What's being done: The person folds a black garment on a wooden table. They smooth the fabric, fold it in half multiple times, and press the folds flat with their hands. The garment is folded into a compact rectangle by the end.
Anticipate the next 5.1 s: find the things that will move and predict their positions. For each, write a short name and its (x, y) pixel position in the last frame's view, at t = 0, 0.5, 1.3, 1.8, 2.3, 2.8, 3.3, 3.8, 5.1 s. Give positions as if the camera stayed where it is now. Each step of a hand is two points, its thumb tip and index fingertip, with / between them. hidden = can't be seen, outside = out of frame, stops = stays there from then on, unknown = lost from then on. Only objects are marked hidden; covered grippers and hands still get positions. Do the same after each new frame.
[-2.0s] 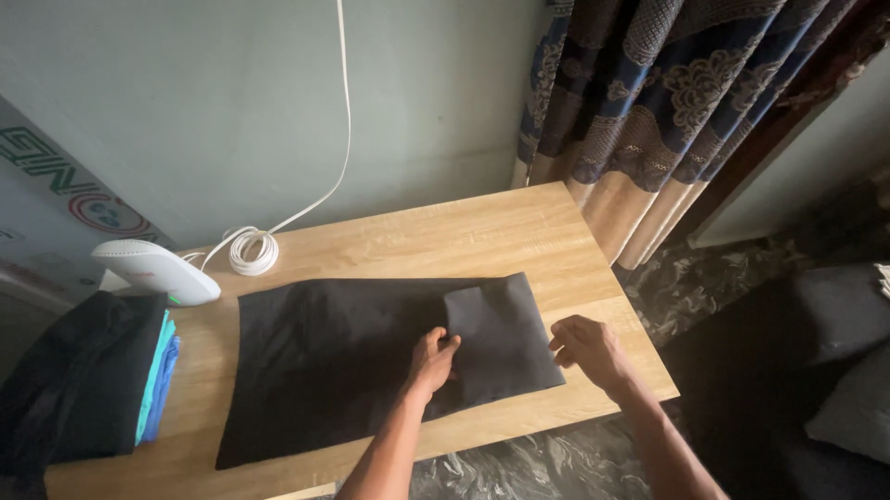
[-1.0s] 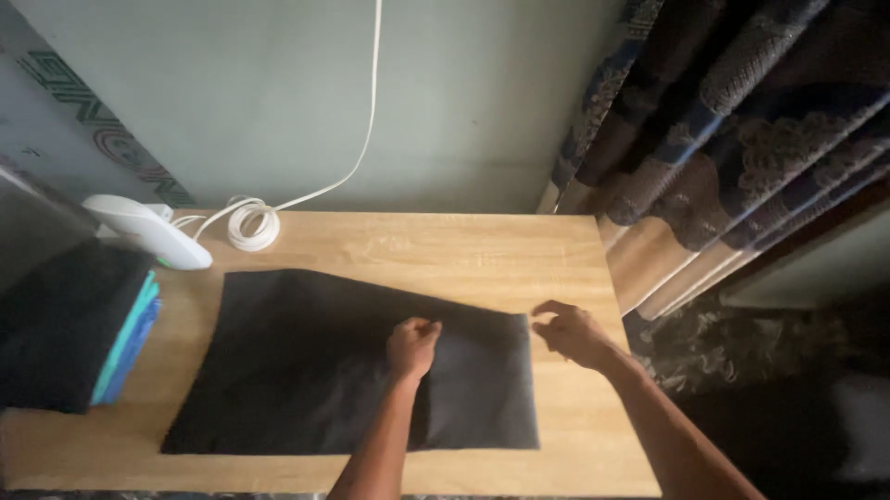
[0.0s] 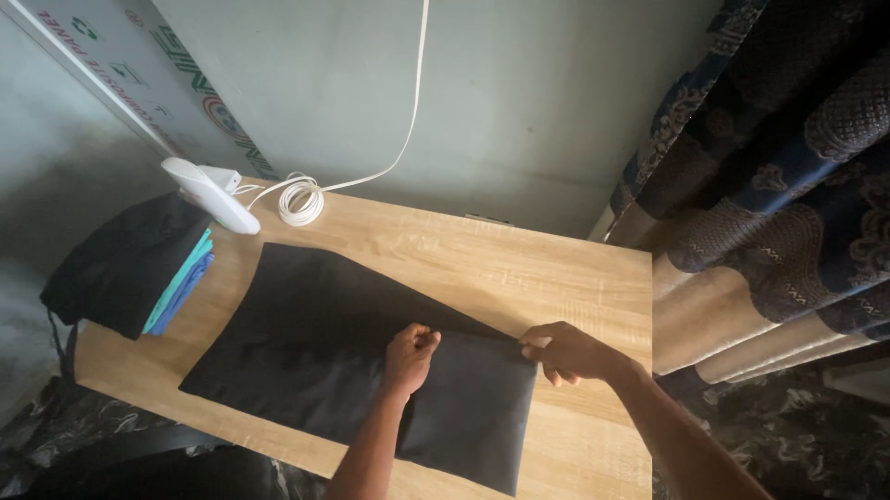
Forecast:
black garment: (362, 361) (361, 363) (355, 357) (339, 348) (348, 349) (343, 350) (340, 353) (344, 346) (347, 348)
left hand: (438, 333)/(431, 335) (438, 330)/(430, 332) (439, 346)/(429, 322) (444, 372)/(437, 325) (445, 379)/(438, 331) (450, 375)/(444, 327) (448, 410)/(443, 361) (429, 413)/(417, 356) (422, 401)/(411, 349)
right hand: (528, 353)/(525, 355) (528, 350)/(537, 362) (530, 364)/(535, 348) (461, 379)/(494, 346) (482, 377)/(521, 349) (459, 409)/(482, 371) (464, 411)/(483, 371) (442, 396)/(466, 356) (519, 392)/(531, 379)

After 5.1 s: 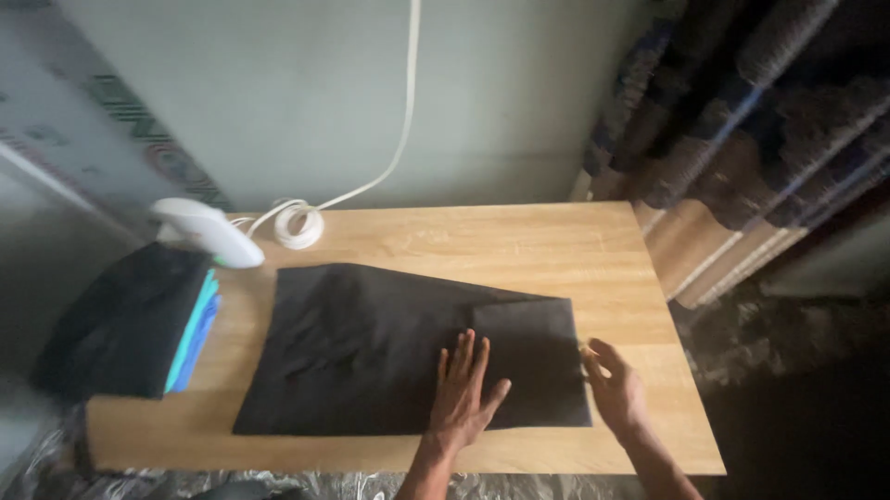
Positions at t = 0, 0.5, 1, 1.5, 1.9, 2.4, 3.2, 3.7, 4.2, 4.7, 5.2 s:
black garment: (410, 354) (443, 355) (492, 349) (536, 343) (533, 351) (513, 358) (485, 349) (486, 344) stops
left hand: (504, 383)/(479, 337) (384, 365)/(355, 331) (443, 366)/(410, 333) (617, 365)/(591, 339) (617, 353)/(593, 344) (610, 315)/(610, 321) (513, 351)/(512, 357) (515, 352)/(492, 336) (512, 357)/(493, 340) (524, 343)/(504, 320) (546, 363)/(530, 318)
right hand: (585, 354)/(588, 342) (586, 360)/(596, 359) (636, 346)/(643, 341) (693, 329)/(689, 328) (698, 324)/(705, 322) (640, 313)/(659, 306) (595, 320)/(602, 331) (617, 334)/(624, 344) (589, 395)/(604, 361) (605, 382)/(611, 356) (559, 393)/(570, 342)

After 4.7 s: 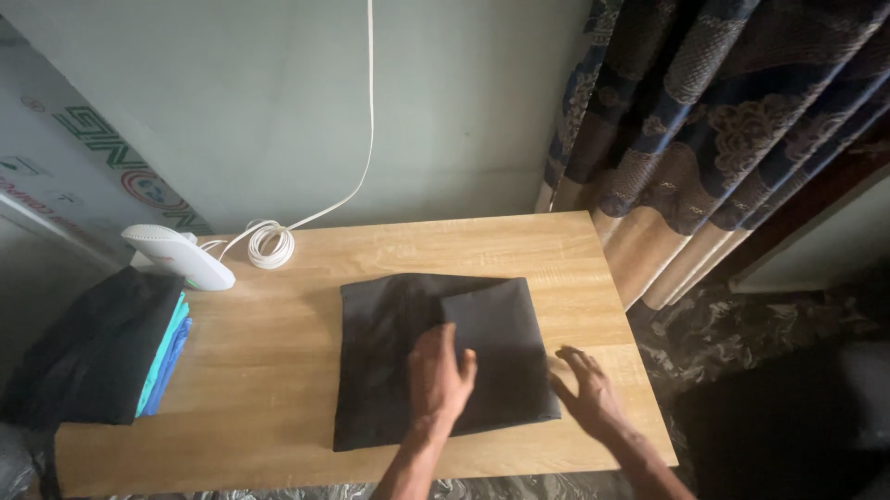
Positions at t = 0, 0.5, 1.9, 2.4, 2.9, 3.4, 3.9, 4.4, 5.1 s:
left hand: (467, 349)/(448, 329) (489, 368)/(472, 325) (489, 369)/(472, 328) (482, 381)/(468, 331) (482, 377)/(462, 332) (479, 385)/(462, 337) (485, 383)/(469, 333) (498, 386)/(483, 342) (470, 435)/(448, 372)
right hand: (548, 381)/(553, 356) (503, 396)/(512, 345) (507, 402)/(519, 360) (482, 384)/(496, 344) (476, 353)/(483, 318) (518, 312)/(523, 275) (518, 382)/(516, 331) (500, 430)/(508, 374) (555, 443)/(568, 399)

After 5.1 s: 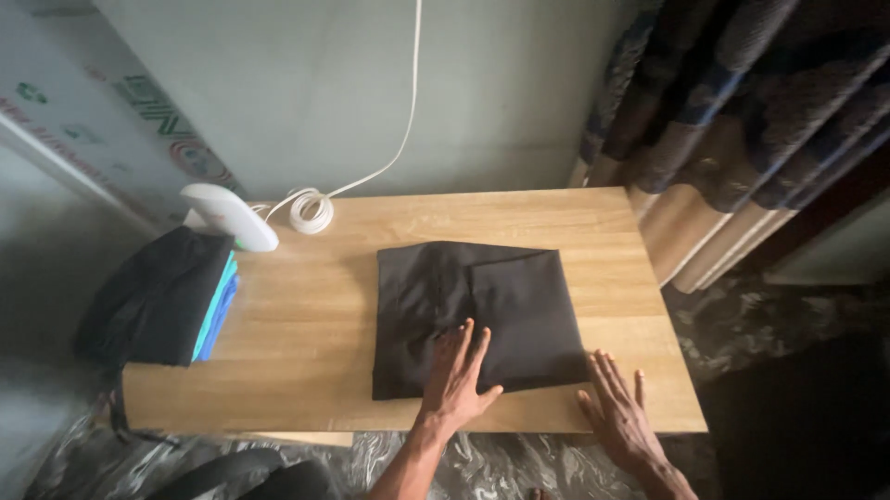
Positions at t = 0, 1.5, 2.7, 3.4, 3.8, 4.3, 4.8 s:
black garment: (476, 319) (464, 311) (425, 317) (402, 321) (404, 319) (396, 316) (419, 327)
left hand: (501, 384)/(480, 325) (479, 375)/(475, 359) (439, 302)/(457, 318) (376, 318)/(383, 312) (368, 320)/(369, 316) (374, 326)/(352, 297) (383, 328)/(393, 292)
right hand: (582, 396)/(595, 355) (564, 339)/(564, 325) (477, 284)/(488, 287) (430, 296)/(433, 298) (453, 312)/(455, 314) (412, 337)/(414, 305) (393, 373)/(411, 347)

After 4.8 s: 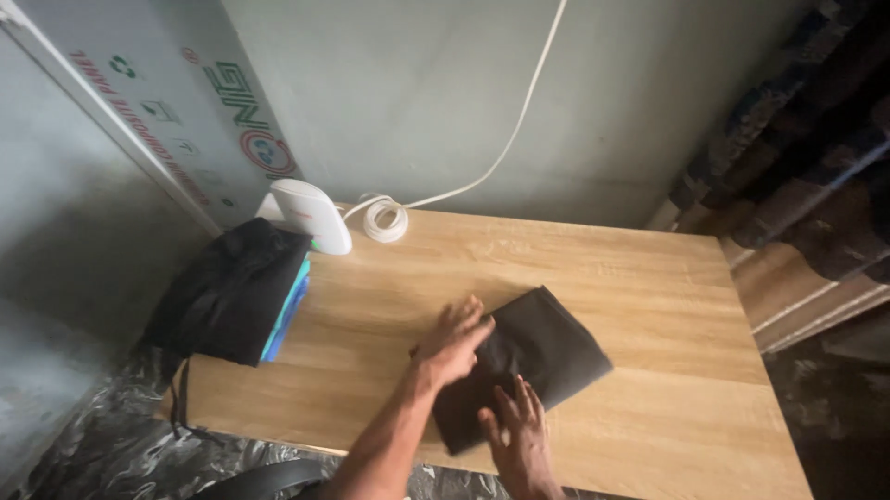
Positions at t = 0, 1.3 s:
left hand: (477, 360)/(491, 324) (499, 376)/(447, 330)
right hand: (490, 411)/(506, 385) (518, 357)/(519, 316)

